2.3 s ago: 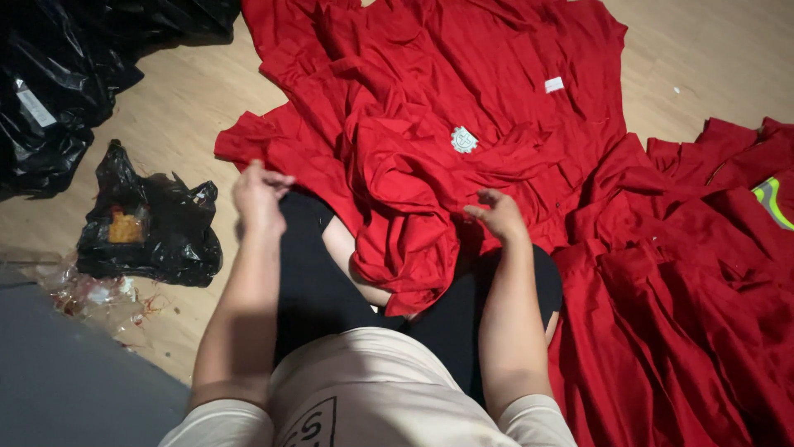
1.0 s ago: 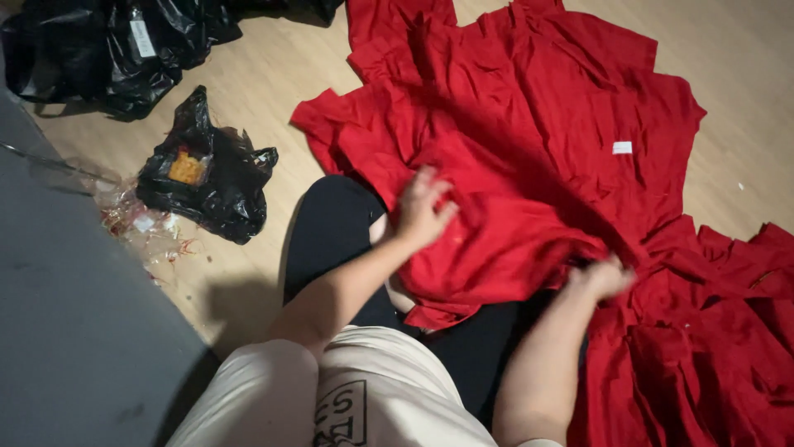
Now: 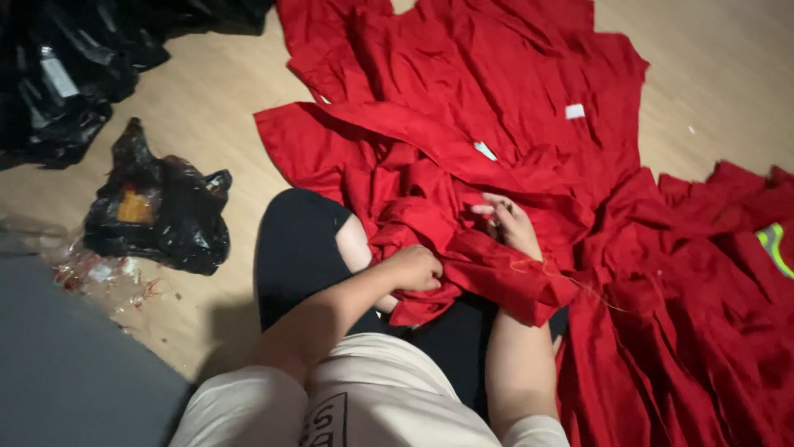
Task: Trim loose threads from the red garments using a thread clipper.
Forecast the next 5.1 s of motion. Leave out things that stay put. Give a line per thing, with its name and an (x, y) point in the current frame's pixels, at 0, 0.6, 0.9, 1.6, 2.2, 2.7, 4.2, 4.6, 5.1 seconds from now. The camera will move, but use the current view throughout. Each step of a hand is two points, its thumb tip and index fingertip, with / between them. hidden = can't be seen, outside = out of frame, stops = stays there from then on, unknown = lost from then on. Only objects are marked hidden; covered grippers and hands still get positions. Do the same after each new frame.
red work shirt: (440, 211) (442, 216) (445, 209) (446, 204) (448, 212) (439, 208) (468, 207) (474, 217) (473, 211)
black thread clipper: (495, 220) (502, 202) (513, 200) hidden hidden hidden hidden hidden hidden
long orange thread: (564, 278) (543, 276) (510, 237) (432, 146) hidden hidden hidden (303, 185) (303, 185)
left hand: (439, 283)/(439, 277) (531, 270)/(540, 243) (517, 229)/(516, 228) (409, 148)/(409, 151) (203, 144)/(213, 146) (319, 146)/(305, 139) (333, 124)/(339, 137) (425, 187)/(427, 153) (402, 188)/(394, 146)
right hand: (499, 200)/(487, 194) (501, 193)/(489, 187) (556, 202)/(528, 186) (513, 197)/(524, 181) (560, 195)/(575, 190) (500, 202)/(516, 181) (615, 238)/(621, 229) (604, 243)/(602, 233) (597, 240)/(593, 233)

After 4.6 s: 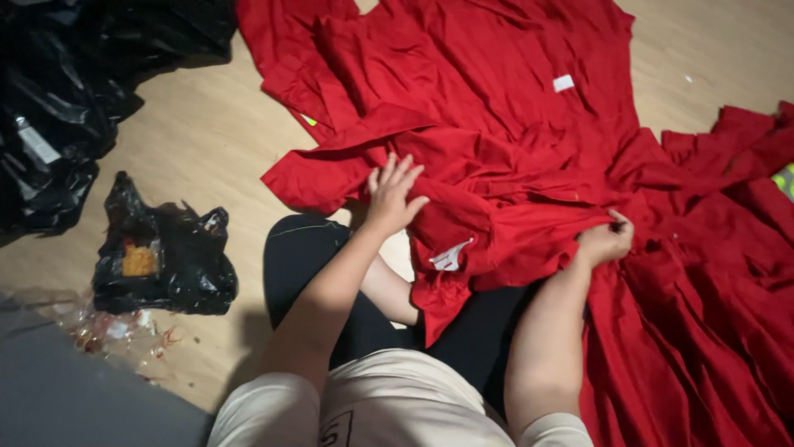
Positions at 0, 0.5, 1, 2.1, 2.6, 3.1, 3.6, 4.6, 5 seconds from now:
red work shirt: (478, 217) (476, 211) (475, 216) (467, 197) (455, 176) (444, 163) (442, 168) (455, 145) (452, 118)
left hand: (423, 198)/(419, 164) (401, 201)/(385, 160) (391, 171)/(392, 171) (466, 247)/(452, 188) (364, 111)/(367, 114) (302, 87)/(296, 83) (357, 169)/(333, 151) (321, 133)/(320, 139) (349, 103)/(343, 109)
right hand: (614, 221)/(610, 211) (606, 219)/(601, 212) (594, 219)/(596, 212) (552, 190)/(560, 183) (477, 253)/(483, 219) (586, 196)/(583, 177) (491, 263)/(506, 257) (619, 191)/(617, 183) (587, 130)/(588, 132)

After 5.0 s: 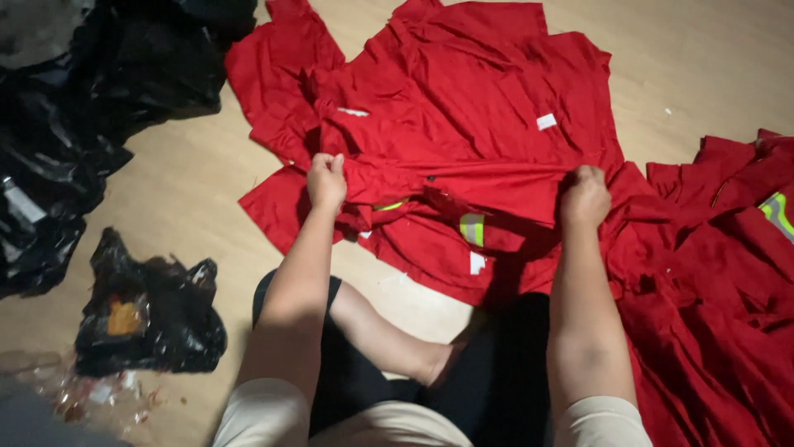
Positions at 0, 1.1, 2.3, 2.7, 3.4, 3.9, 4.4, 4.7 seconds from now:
red work shirt: (440, 168) (431, 171) (457, 155) (451, 155) (447, 157) (449, 180) stops
black thread clipper: hidden (499, 208) hidden hidden hidden hidden (490, 265) (494, 247)
left hand: (339, 155)/(332, 160) (340, 162)/(343, 171) (364, 160)/(358, 148) (379, 152)/(378, 138) (363, 165)/(352, 139) (370, 209)/(354, 190) (474, 281)/(475, 280) (455, 220)/(452, 213)
right hand: (574, 178)/(575, 180) (506, 184)/(510, 195) (570, 198)/(590, 198) (534, 210)/(542, 210) (541, 214)/(565, 201) (558, 252)/(571, 232) (483, 256)/(485, 243) (482, 246)/(477, 251)

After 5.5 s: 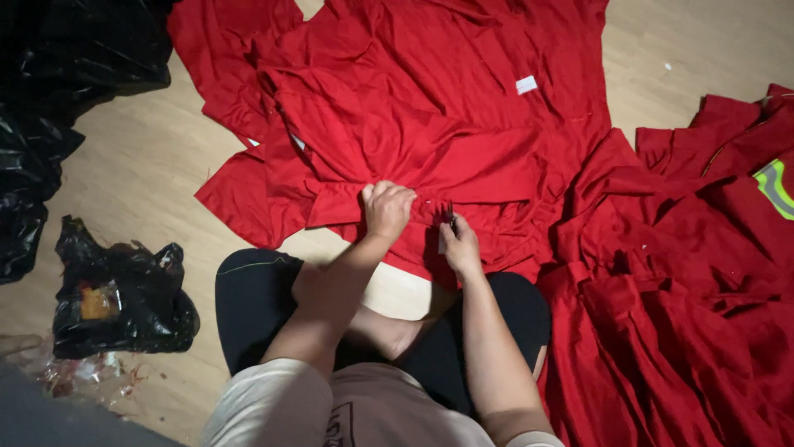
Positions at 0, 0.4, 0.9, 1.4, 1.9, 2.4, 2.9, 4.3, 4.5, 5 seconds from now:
red work shirt: (403, 149) (403, 149) (403, 149) (403, 149) (403, 149) (403, 149) (403, 149) (414, 157) (420, 169) (420, 166)
black thread clipper: (449, 217) (460, 217) (455, 214) (447, 213) (442, 211) (442, 210) (486, 202) (518, 226) (528, 224) (529, 221)
left hand: (413, 196)/(414, 197) (411, 223)/(409, 220) (432, 199)/(428, 196) (425, 200)/(424, 201) (429, 204)/(433, 204) (426, 204)/(430, 203) (318, 197)/(304, 191) (325, 210)/(322, 206) (318, 207)/(317, 204) (324, 211)/(322, 207)
right hand: (439, 225)/(443, 216) (447, 220)/(454, 215) (442, 222)/(448, 214) (445, 222)/(453, 205) (442, 218)/(447, 202) (447, 217)/(450, 203) (485, 205)/(492, 193) (493, 232)/(509, 227) (509, 231)/(514, 228) (518, 229)/(518, 232)

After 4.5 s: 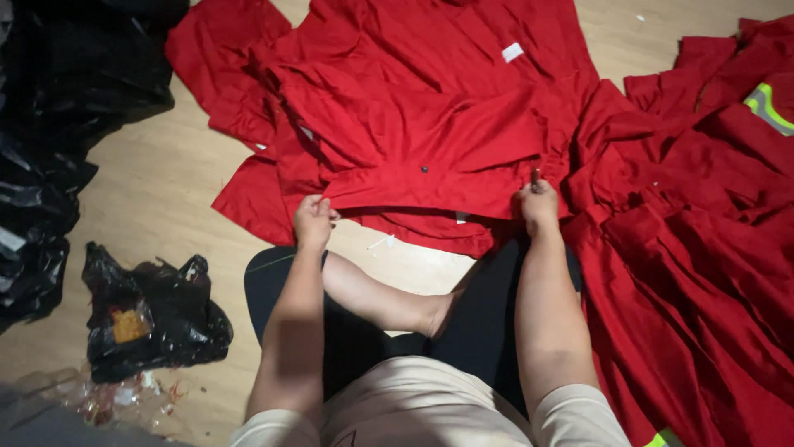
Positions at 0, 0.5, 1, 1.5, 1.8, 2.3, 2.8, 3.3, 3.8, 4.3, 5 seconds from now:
black thread clipper: (535, 180) (534, 178) (557, 187) (553, 184) (550, 181) (550, 183) (548, 183) (543, 182) stops
left hand: (328, 198)/(325, 195) (334, 201)/(331, 198) (357, 218)/(347, 225) (348, 151)/(324, 120) (324, 145)/(312, 130) (281, 135)/(281, 137) (295, 132)/(291, 131) (270, 127)/(275, 129) (260, 132)/(264, 134) (329, 167)/(321, 144) (296, 160)/(310, 175)
right hand: (518, 190)/(522, 187) (525, 188)/(526, 191) (549, 191)/(554, 188) (542, 188)/(547, 183) (541, 187)/(544, 182) (539, 189)/(543, 183) (537, 189)/(541, 182) stops

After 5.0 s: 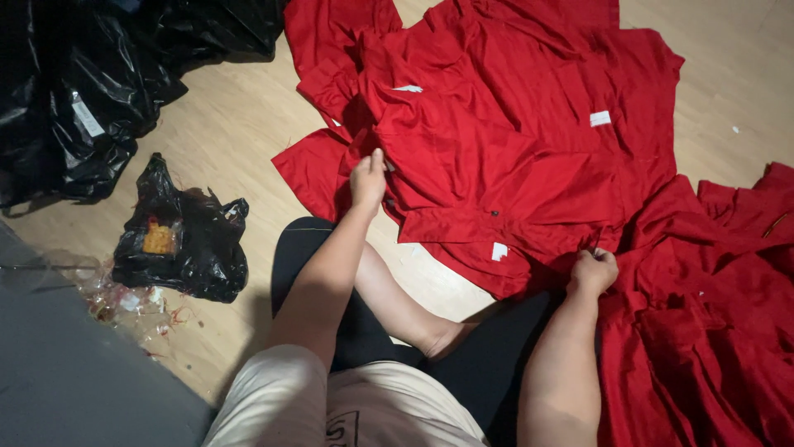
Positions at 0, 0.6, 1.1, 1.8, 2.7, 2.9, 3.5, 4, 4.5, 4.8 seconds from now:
red work shirt: (496, 171) (495, 172) (497, 170) (499, 170) (493, 155) (500, 151) (491, 163) (495, 165) (478, 173) (479, 195)
black thread clipper: (594, 253) (592, 253) (593, 253) (600, 252) hidden hidden (590, 244) (557, 236) (462, 259) (395, 276)
left hand: (378, 149)/(383, 167) (312, 164)/(319, 162) (415, 152)/(387, 161) (358, 180)/(358, 179) (165, 280)/(142, 304) (173, 267)/(171, 275) (358, 175)/(353, 167) (368, 163)/(368, 161) (356, 172)/(363, 174) (398, 210)/(397, 209)
right hand: (582, 256)/(589, 252) (582, 255)/(587, 249) (582, 258)/(587, 252) (584, 254)/(592, 248) (587, 239)/(598, 238) (581, 238)/(596, 238) (581, 244)/(580, 238) (551, 240)/(550, 233) (477, 249)/(476, 232) (406, 279)/(403, 272)

